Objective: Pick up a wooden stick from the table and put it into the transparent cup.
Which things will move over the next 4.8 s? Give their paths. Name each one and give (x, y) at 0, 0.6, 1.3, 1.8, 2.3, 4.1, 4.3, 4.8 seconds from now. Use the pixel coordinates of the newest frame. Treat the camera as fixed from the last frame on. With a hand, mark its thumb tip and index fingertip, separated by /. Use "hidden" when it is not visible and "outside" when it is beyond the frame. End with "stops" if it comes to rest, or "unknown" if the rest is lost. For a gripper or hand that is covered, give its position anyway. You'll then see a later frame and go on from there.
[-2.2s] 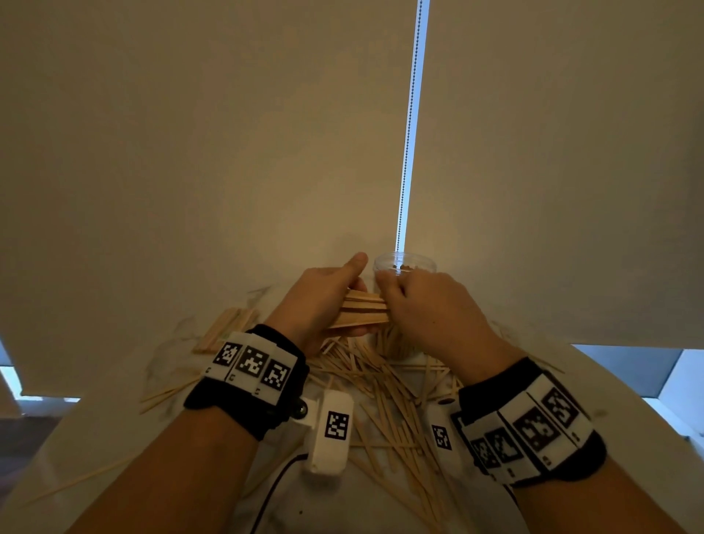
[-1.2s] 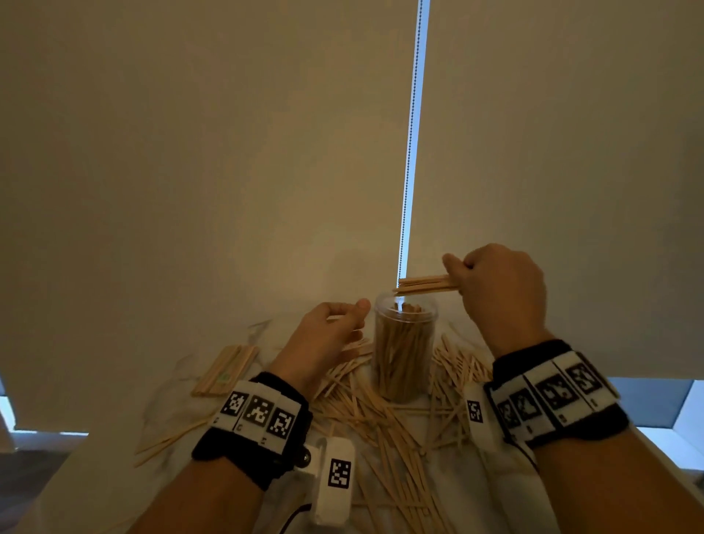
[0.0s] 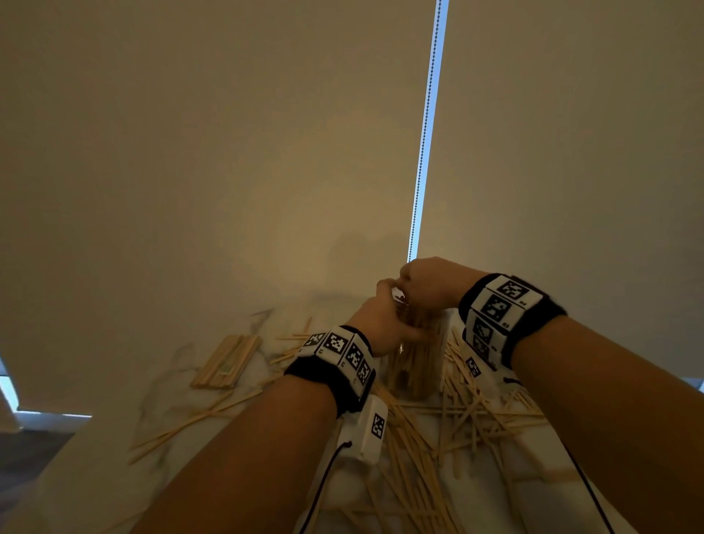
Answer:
bundle of wooden sticks: hidden hidden hidden (388, 452) (349, 485) (363, 359) (356, 341) (371, 334)
left hand: (428, 336)/(397, 284) (379, 389)/(343, 370) (355, 402)/(324, 404) (374, 413)/(349, 396) (342, 432)/(318, 396) (357, 353)/(362, 362) (354, 328)/(361, 333) (377, 325)/(390, 326)
right hand: (403, 284)/(408, 290) (451, 321)/(472, 343) (403, 445)/(432, 438) (410, 431)/(434, 407) (383, 462)/(410, 434) (396, 376)/(404, 386) (370, 359)/(376, 378) (378, 369)/(380, 383)

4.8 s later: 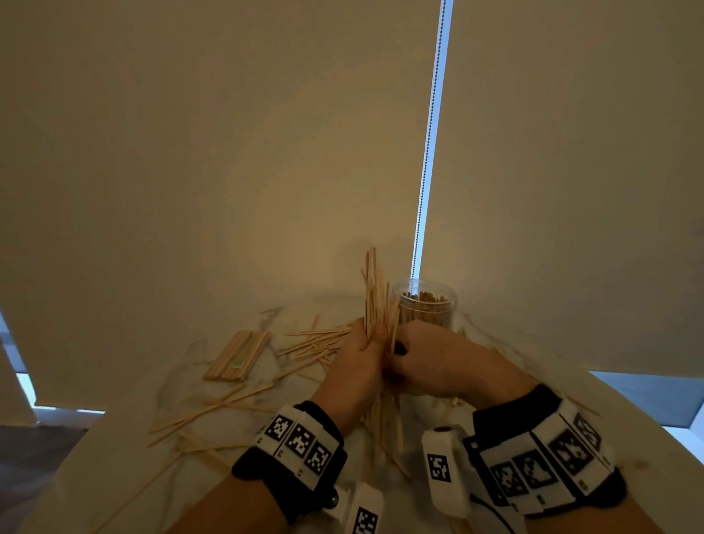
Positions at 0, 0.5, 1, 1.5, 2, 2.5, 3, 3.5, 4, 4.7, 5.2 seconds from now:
bundle of wooden sticks: (377, 328) (379, 318) (392, 308) (422, 304) (417, 321) (331, 300) (360, 293) (361, 321) (388, 334) (410, 336) (385, 314)
left hand: (383, 319)/(396, 321) (383, 313)/(400, 317) (396, 320)/(412, 321) (443, 323)/(423, 347) (442, 326)/(437, 335) (316, 240)/(320, 266) (360, 263)/(382, 279) (323, 256)/(332, 257) (390, 289)/(397, 322) (433, 309)/(423, 331) (390, 278)/(381, 310)
right hand: (385, 361)/(386, 374) (390, 340)/(385, 340) (393, 292)/(408, 252) (441, 225)/(442, 221) (431, 267)/(416, 291) (352, 387)/(358, 359) (359, 336)/(367, 336) (377, 345)/(382, 356) (388, 343)/(400, 350) (407, 351)/(392, 325) (394, 285)/(423, 323)

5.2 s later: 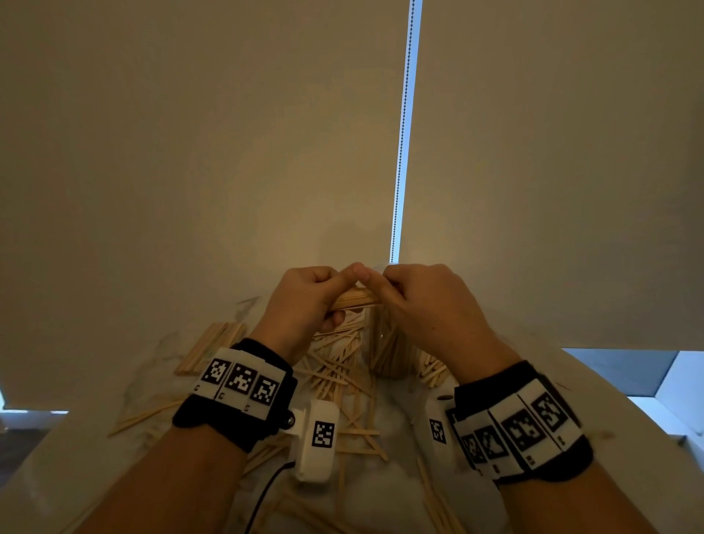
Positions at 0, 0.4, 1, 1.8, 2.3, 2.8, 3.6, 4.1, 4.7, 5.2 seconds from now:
bundle of wooden sticks: (356, 298) (426, 276) (410, 276) hidden hidden hidden hidden hidden hidden hidden
left hand: (360, 262)/(353, 295) (342, 261)/(354, 279) (424, 309)/(362, 258) (411, 315)/(377, 261) (403, 316)/(372, 266) (406, 318)/(356, 273) (271, 533)/outside (383, 527)/(337, 529) (358, 528)/(315, 505) (334, 502)/(328, 472)
right hand: (363, 268)/(395, 307) (450, 245)/(461, 289) (402, 249)/(440, 249) (391, 264)/(388, 273) (391, 267)/(389, 273) (387, 260)/(400, 274) outside outside outside/(433, 532) (428, 513)/(453, 512)

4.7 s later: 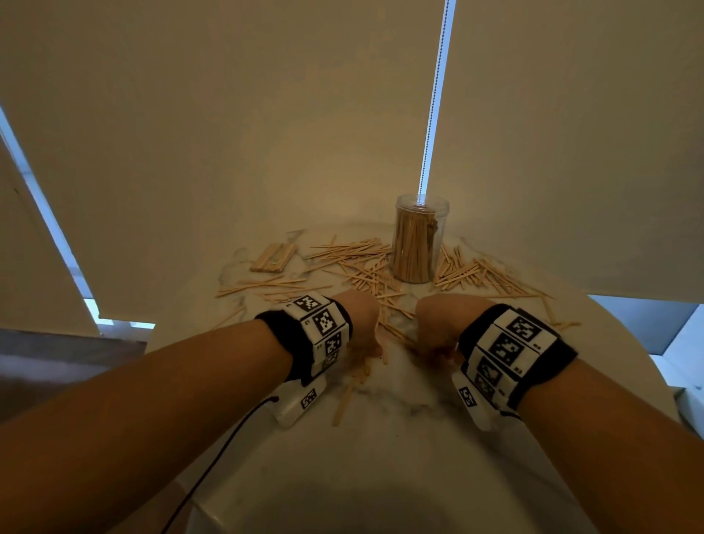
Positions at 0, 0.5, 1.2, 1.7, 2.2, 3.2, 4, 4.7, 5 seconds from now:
bundle of wooden sticks: hidden hidden (406, 289) (382, 278) (387, 277) hidden hidden hidden (357, 255)
left hand: (385, 347)/(357, 337) (369, 335)/(364, 324) (404, 242)/(399, 276) (397, 246)/(399, 268) (399, 227)/(401, 243) (314, 305)/(281, 294) (342, 313)/(343, 308) (340, 288)/(336, 287) (376, 250)/(373, 260)
right hand: (417, 349)/(434, 348) (431, 341)/(448, 343) (404, 286)/(405, 287) (410, 227)/(414, 237) (408, 214)/(410, 222) (378, 308)/(402, 298) (411, 318)/(419, 314) (421, 298)/(430, 311) (403, 243)/(400, 246)

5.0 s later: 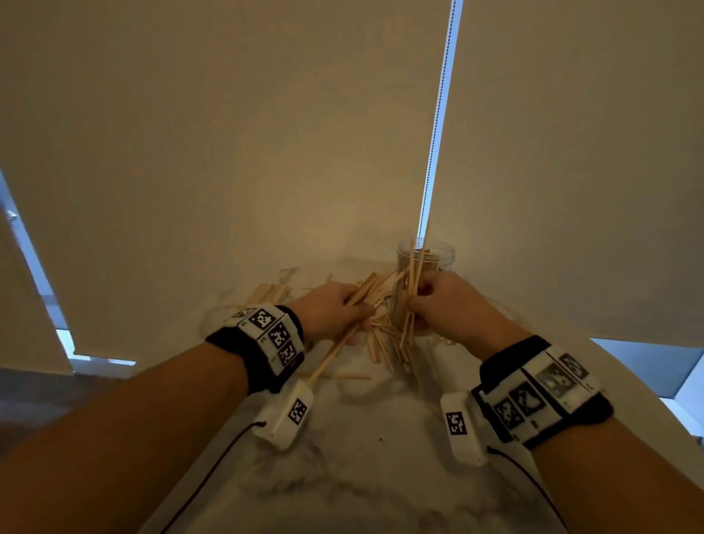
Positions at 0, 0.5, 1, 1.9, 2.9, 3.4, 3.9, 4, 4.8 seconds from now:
bundle of wooden sticks: (354, 310) (371, 283) (363, 285) (369, 268) (313, 267) (339, 269) (331, 261) (334, 262) (407, 273)
left hand: (376, 305)/(372, 316) (375, 275)/(388, 290) (370, 276)/(376, 284) (381, 261)/(388, 262) (315, 251)/(324, 255) (348, 256)/(357, 262) (333, 239)/(344, 251) (337, 241)/(347, 255) (417, 286)/(397, 305)
right hand: (407, 299)/(403, 302) (378, 296)/(383, 306) (371, 290)/(379, 280) (373, 294)/(371, 297) (394, 324)/(393, 323) (363, 306)/(384, 314) (363, 337)/(372, 336) (366, 326)/(370, 330) (480, 182)/(471, 203)

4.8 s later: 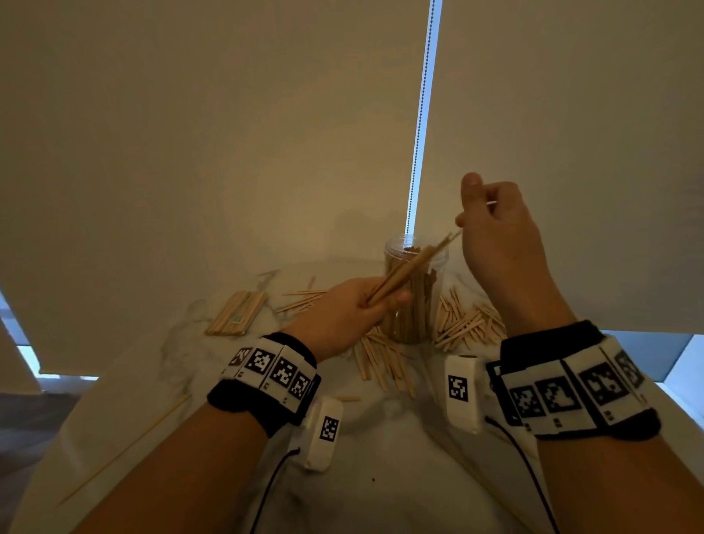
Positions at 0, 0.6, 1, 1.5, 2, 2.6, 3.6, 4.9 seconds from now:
bundle of wooden sticks: (396, 280) (377, 294) (385, 272) (359, 286) (447, 228) hidden hidden hidden
left hand: (408, 294)/(385, 317) (402, 324)/(390, 280) (310, 214)/(333, 244) (344, 236)/(351, 267) (385, 229)/(374, 251) (427, 284)/(389, 233) (423, 284)/(389, 235) (388, 334)/(351, 325)
right hand: (479, 170)/(467, 194) (384, 268)/(395, 294) (432, 240)/(442, 279) (379, 247)/(394, 287) (481, 199)/(485, 231) (413, 239)/(423, 236) (394, 235)/(417, 240) (457, 291)/(486, 297)

